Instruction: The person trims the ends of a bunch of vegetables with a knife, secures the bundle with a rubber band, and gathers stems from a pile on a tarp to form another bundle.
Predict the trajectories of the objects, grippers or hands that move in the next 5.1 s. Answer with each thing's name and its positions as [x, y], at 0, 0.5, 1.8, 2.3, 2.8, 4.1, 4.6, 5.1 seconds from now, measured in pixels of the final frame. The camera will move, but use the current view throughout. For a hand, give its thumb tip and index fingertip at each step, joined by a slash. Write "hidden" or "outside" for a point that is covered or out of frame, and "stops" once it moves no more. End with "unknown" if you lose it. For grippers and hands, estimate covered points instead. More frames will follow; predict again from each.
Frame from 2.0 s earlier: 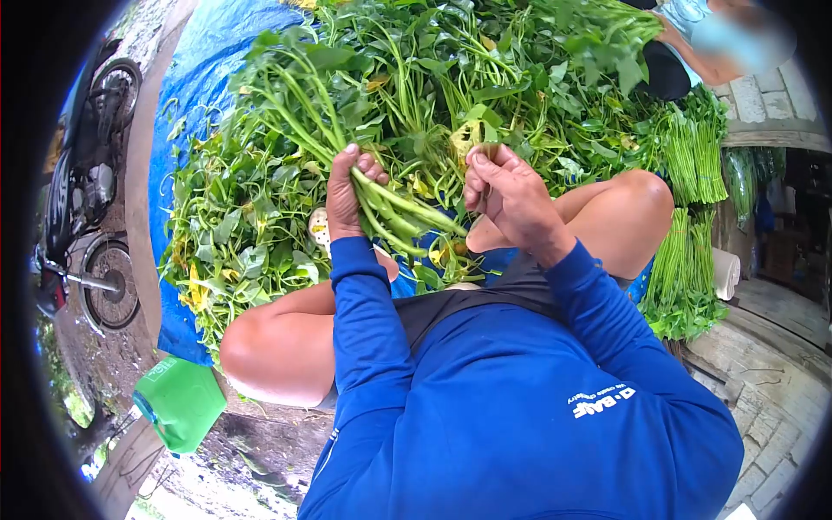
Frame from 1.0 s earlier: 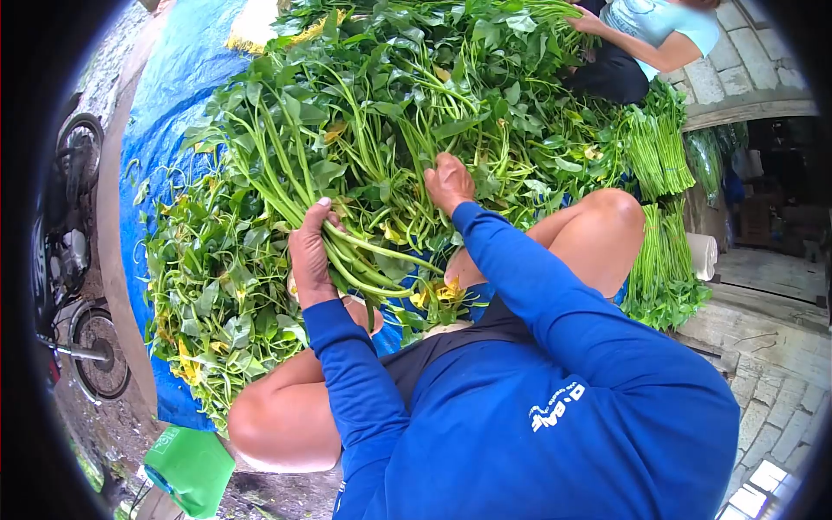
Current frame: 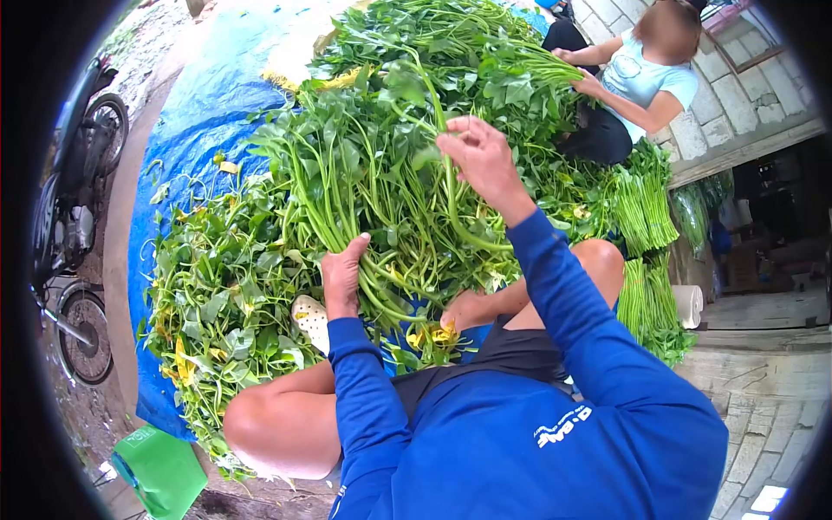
bunch of water spinach: [335, 224] [342, 240] [340, 256] [343, 251] [347, 254] [316, 228] [318, 235] [331, 240]
water spinach stem: [446, 149] [373, 223] hidden hidden hidden hidden hidden hidden
water spinach stem: hidden hidden hidden hidden hidden [430, 218] [494, 179] [457, 202]
left hand: [367, 238]/[362, 239] [367, 250]/[376, 258] [370, 266]/[370, 270] [369, 261]/[371, 266] [374, 257]/[375, 269] [348, 230]/[346, 242] [347, 234]/[348, 245] [366, 244]/[363, 249]
right hand: [444, 142]/[448, 135] [360, 211]/[365, 205] [396, 308]/[391, 297] [390, 303]/[390, 285] [388, 304]/[384, 297] [437, 229]/[437, 229] [498, 174]/[490, 166] [465, 218]/[460, 210]

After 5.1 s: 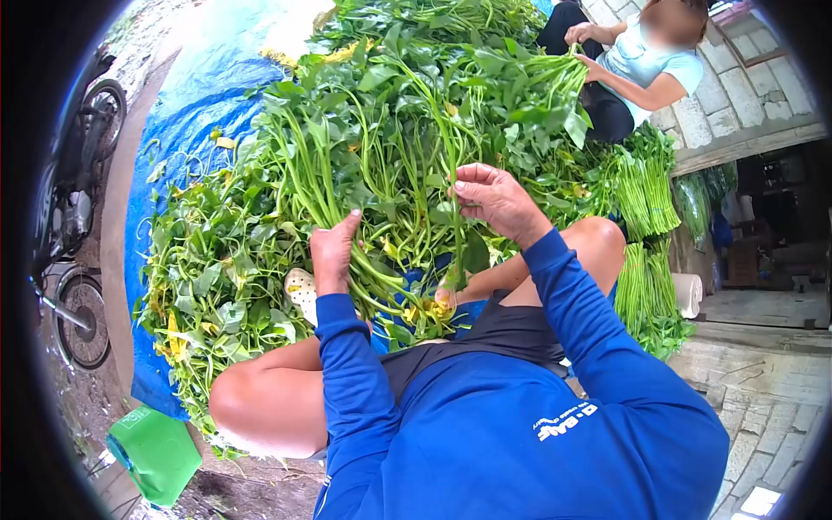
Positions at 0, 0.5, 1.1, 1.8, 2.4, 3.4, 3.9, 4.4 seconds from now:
bunch of water spinach: [322, 208] [332, 197] [327, 206] [300, 204] [320, 202] [323, 215] [302, 208] [319, 204]
water spinach stem: [451, 169] [382, 178] hidden hidden hidden hidden hidden hidden
water spinach stem: hidden hidden hidden [417, 177] [416, 175] [348, 195] hidden hidden
left hand: [358, 212]/[356, 218] [364, 205]/[366, 217] [355, 210]/[358, 220] [332, 206]/[331, 218] [353, 203]/[350, 215] [352, 223]/[357, 230] [337, 221]/[341, 231] [348, 214]/[350, 225]
right hand: [460, 185]/[455, 177] [387, 189]/[384, 180] [381, 244]/[377, 218] [419, 190]/[418, 190] [416, 168]/[413, 165] [353, 200]/[353, 190] [414, 186]/[414, 188] [413, 170]/[421, 175]

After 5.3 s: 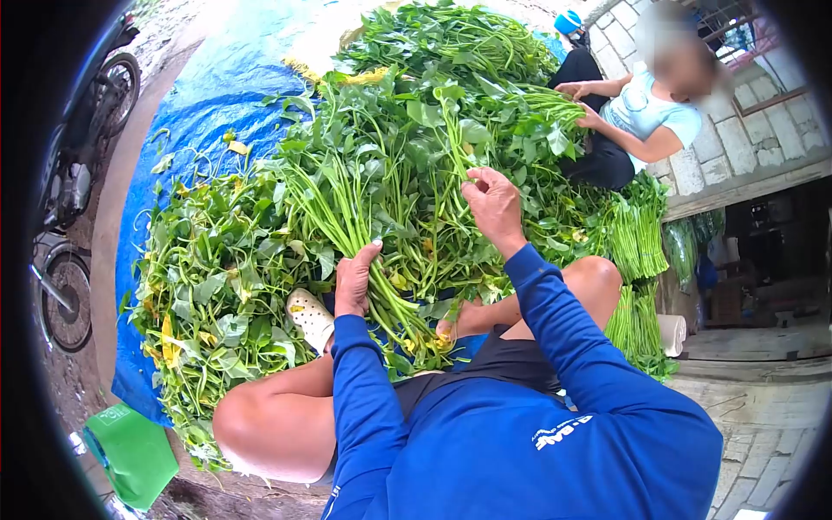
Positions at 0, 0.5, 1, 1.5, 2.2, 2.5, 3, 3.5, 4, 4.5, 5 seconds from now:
bunch of water spinach: [348, 231] [344, 241] [331, 250] [317, 230] [336, 226] [352, 236] [356, 245] [319, 199] [326, 213] [320, 218] [351, 233]
water spinach stem: [460, 162] [363, 240] hidden hidden hidden hidden hidden hidden hidden hidden hidden
water spinach stem: hidden hidden hidden [399, 160] [462, 134] [376, 242] hidden hidden hidden hidden hidden
water spinach stem: hidden hidden hidden hidden hidden hidden hidden hidden hidden [434, 232] [468, 234]
left hand: [377, 243]/[380, 250] [366, 251]/[376, 254] [359, 258]/[358, 265] [348, 241]/[346, 250] [367, 241]/[362, 249] [371, 243]/[378, 251] [386, 260]/[383, 264] [350, 222]/[348, 228] [354, 231]/[352, 240] [348, 229]/[347, 238] [377, 243]/[377, 251]
right hand: [466, 186]/[469, 175] [375, 255]/[375, 250] [385, 238]/[383, 231] [399, 172]/[402, 171] [467, 165]/[471, 148] [389, 265]/[385, 249] [381, 288]/[381, 274] [471, 232]/[465, 220] [440, 335]/[439, 331] [435, 250]/[437, 253] [473, 253]/[470, 248]

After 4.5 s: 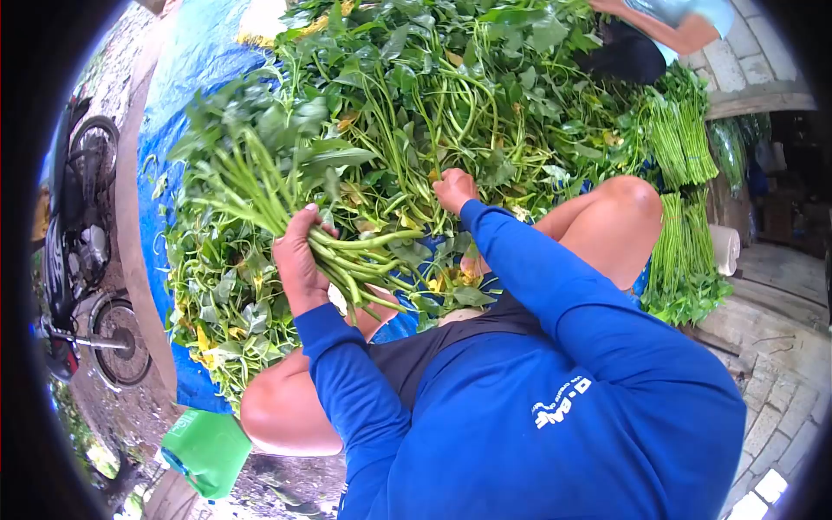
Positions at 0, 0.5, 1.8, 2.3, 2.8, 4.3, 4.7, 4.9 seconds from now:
bunch of water spinach: [277, 205] [326, 200] [356, 216] [341, 220] [305, 218] [338, 207] [343, 211] [324, 211]
water spinach stem: [435, 162] [457, 168] hidden hidden hidden hidden hidden hidden
water spinach stem: hidden hidden hidden hidden [388, 129] [360, 193] hidden hidden
left hand: [309, 205]/[313, 214] [356, 202]/[359, 210] [385, 221]/[384, 222] [372, 228]/[372, 226] [341, 222]/[341, 227] [367, 218]/[370, 212] [380, 221]/[375, 214] [356, 219]/[358, 219]
right hand: [440, 182]/[444, 184] [466, 189]/[463, 183] [403, 258]/[399, 249] [366, 203]/[363, 198] [394, 146]/[399, 145] [362, 201]/[365, 195] [364, 208]/[362, 201] [393, 185]/[383, 180]

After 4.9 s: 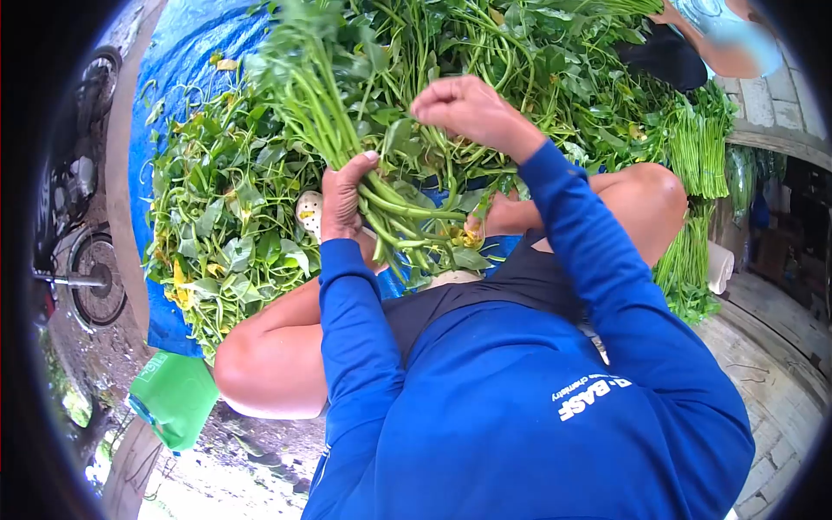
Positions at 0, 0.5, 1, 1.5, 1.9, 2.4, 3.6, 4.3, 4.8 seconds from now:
bunch of water spinach: [335, 140] [310, 139] [270, 141] [275, 153] [236, 170] [267, 128] [319, 123] [345, 139] [339, 134]
water spinach stem: hidden hidden hidden hidden hidden [423, 71] outside [376, 146] hidden
left hand: [372, 154]/[371, 155] [335, 148]/[347, 147] [295, 151]/[309, 156] [294, 154]/[310, 153] [251, 156]/[260, 162] [307, 131]/[312, 137] [365, 141]/[362, 139] [381, 159]/[391, 157] [379, 152]/[382, 153]
right hand: [423, 122]/[411, 116] [460, 252]/[445, 234] [474, 280]/[474, 264] [418, 244]/[410, 229] [473, 273]/[470, 258] [417, 90]/[419, 88] [490, 30]/[493, 17] [386, 162]/[384, 162] [386, 199]/[385, 164]

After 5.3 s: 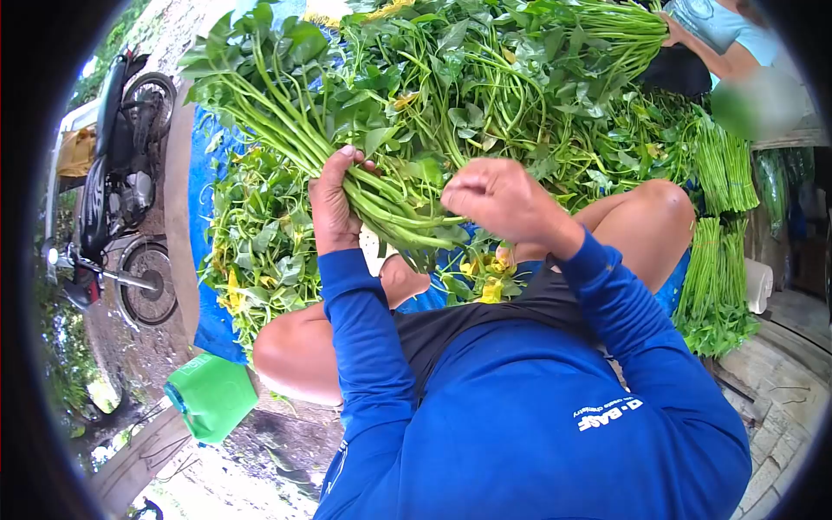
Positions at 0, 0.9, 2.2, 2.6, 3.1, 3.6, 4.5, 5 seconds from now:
bunch of water spinach: [315, 149] [263, 194] [275, 197] [283, 171] [280, 167] [283, 181] [303, 176] [313, 185]
loose handful of water spinach: hidden hidden [449, 105] [440, 89] [439, 71] [481, 35] [486, 89] [472, 105]
left hand: [344, 150]/[353, 152] [271, 171]/[277, 174] [298, 190]/[305, 194] [311, 173]/[318, 181] [312, 170]/[324, 176] [312, 179]/[325, 186] [337, 181]/[343, 188] [345, 185]/[352, 191]
right hand: [452, 203]/[452, 200] [511, 303]/[507, 296] [441, 142]/[453, 129] [431, 134]/[449, 116] [438, 121]/[455, 101] [519, 45]/[502, 44] [502, 118]/[506, 116] [464, 183]/[465, 186]

